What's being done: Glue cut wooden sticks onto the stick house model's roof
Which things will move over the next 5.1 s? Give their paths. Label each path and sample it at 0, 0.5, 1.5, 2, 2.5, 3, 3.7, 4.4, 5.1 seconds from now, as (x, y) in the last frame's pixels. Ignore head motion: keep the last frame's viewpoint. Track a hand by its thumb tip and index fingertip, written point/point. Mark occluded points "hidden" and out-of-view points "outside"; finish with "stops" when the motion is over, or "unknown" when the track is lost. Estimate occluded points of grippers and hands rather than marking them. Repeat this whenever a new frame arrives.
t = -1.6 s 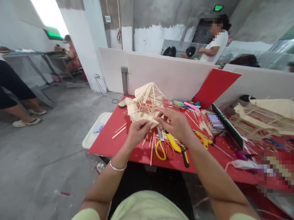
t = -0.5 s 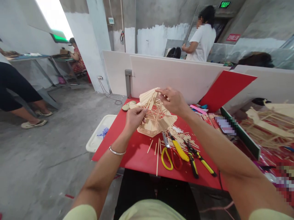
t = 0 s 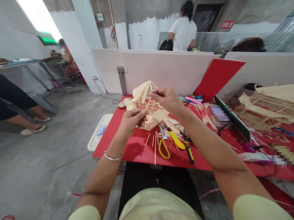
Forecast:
short wooden stick: (148, 105) (163, 134) hidden hidden hidden hidden hidden hidden hidden
short wooden stick: hidden hidden hidden (157, 120) (140, 114) (142, 99) (143, 96) stops
left hand: (146, 111)/(148, 114) (163, 138)/(161, 142) (157, 135)/(156, 135) (152, 123)/(151, 124) (140, 114)/(141, 114) (143, 104)/(143, 104) (140, 100)/(141, 105) (142, 99)/(143, 104) (143, 98)/(143, 104)
right hand: (149, 94)/(148, 97) (175, 128)/(173, 128) (174, 124)/(172, 124) (164, 119)/(161, 120) (145, 120)/(144, 119) (146, 98)/(142, 93) (153, 95)/(148, 90) (157, 98)/(152, 95) (158, 101)/(154, 99)

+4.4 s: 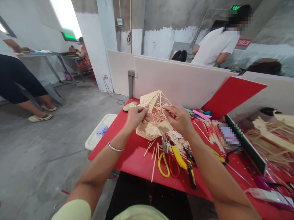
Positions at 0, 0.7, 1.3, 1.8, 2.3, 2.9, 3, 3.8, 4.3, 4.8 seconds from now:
yellow hot glue gun: (217, 155) (217, 155) (217, 155) (218, 157) (217, 116) (167, 92) (166, 92) (164, 92) (163, 91) (164, 90)
short wooden stick: (151, 106) (152, 106) (154, 117) (201, 148) (162, 125) (147, 107) stops
left hand: (150, 109)/(149, 115) (150, 108)/(150, 114) (152, 125)/(152, 123) (196, 155)/(195, 155) (161, 131)/(161, 133) (144, 114)/(146, 114) (144, 113)/(146, 114) stops
right hand: (165, 112)/(160, 107) (166, 115)/(162, 111) (191, 140)/(188, 135) (216, 163)/(220, 163) (208, 131)/(210, 124) (168, 100)/(175, 92) (168, 100)/(175, 92) (167, 98)/(173, 90) (168, 97)/(171, 90) (170, 96)/(173, 89)

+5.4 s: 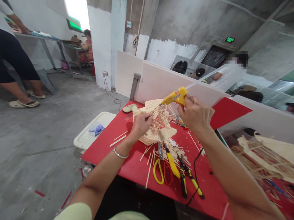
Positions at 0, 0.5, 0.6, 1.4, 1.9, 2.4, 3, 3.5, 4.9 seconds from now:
yellow hot glue gun: (177, 97) (177, 97) (177, 97) (175, 98) (176, 97) (176, 97) (178, 97) (178, 98) (206, 170)
left hand: (151, 117)/(154, 117) (152, 117)/(155, 116) (152, 117)/(155, 115) (153, 117)/(155, 118) (154, 115)/(155, 118) (154, 116)/(154, 119) (154, 115)/(154, 119) (154, 116)/(154, 120) (176, 164)/(178, 155)
right hand: (181, 104)/(184, 97) (182, 104)/(185, 98) (182, 104)/(185, 98) (180, 105)/(183, 98) (181, 104)/(184, 98) (181, 105)/(184, 99) (181, 105)/(186, 98) (181, 105)/(185, 99) (205, 176)/(207, 178)

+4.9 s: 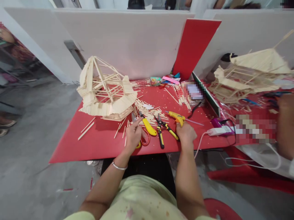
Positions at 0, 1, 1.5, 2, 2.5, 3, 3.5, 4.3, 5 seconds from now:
short wooden stick: hidden hidden hidden hidden hidden (159, 114) (149, 130) hidden hidden
left hand: (141, 127)/(143, 118) (147, 131)/(149, 130) (142, 133)/(144, 130) (141, 133)/(143, 131) (140, 134)/(143, 131) (146, 127)/(147, 126) (150, 133)/(149, 130) (146, 122)/(146, 123) (147, 115)/(145, 115)
right hand: (179, 123)/(183, 124) (155, 122)/(156, 121) (163, 118)/(164, 118) (164, 116)/(164, 117) (160, 113)/(159, 113) (159, 113)/(158, 115) (151, 130)/(148, 128) (165, 120)/(164, 120) (164, 116)/(164, 117)

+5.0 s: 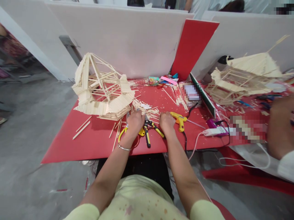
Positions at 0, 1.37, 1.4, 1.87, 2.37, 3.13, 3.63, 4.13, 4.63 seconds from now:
short wooden stick: hidden (128, 126) (128, 127) (102, 126) (127, 122) hidden hidden hidden hidden
short wooden stick: hidden hidden hidden hidden hidden hidden (145, 98) (126, 113) (66, 97)
left hand: (144, 115)/(142, 114) (127, 131)/(128, 131) (126, 131)/(127, 131) (103, 132)/(107, 130) (126, 129)/(128, 129) unknown
right hand: (161, 116)/(161, 117) (134, 142)/(134, 138) (133, 142)/(133, 138) (121, 144)/(121, 141) (145, 112)/(145, 112) (143, 102)/(144, 100) (144, 97)/(145, 98) (126, 106)/(130, 108) (90, 106)/(93, 98)

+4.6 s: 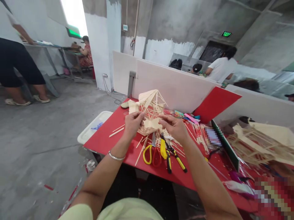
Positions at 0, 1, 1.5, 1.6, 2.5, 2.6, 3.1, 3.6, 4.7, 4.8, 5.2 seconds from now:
black and yellow cutting pliers: (171, 154) (171, 154) (171, 154) (171, 154) (171, 154) (171, 154) (171, 154) (171, 153) (166, 166) (166, 167) (166, 164)
short wooden stick: hidden hidden hidden (170, 126) (173, 149) (175, 151) (156, 151) (156, 151) (164, 148) (163, 149) (163, 150)
left hand: (146, 113)/(146, 117) (161, 140)/(159, 143) (161, 140)/(159, 141) (162, 140)/(161, 140) (174, 156)/(169, 160) (171, 154)/(166, 160) (158, 149)/(156, 152) (159, 151)/(155, 149) (164, 150)/(162, 151) (165, 151)/(163, 152) (166, 152)/(165, 155)
right hand: (160, 121)/(158, 116) (169, 131)/(168, 131) (169, 129)/(169, 129) (171, 129)/(170, 129) (176, 144)/(174, 142) (178, 145)/(176, 144) (159, 163)/(153, 158) (168, 162)/(178, 153) (166, 184)/(162, 168) (166, 184)/(162, 164) (164, 175)/(162, 166)

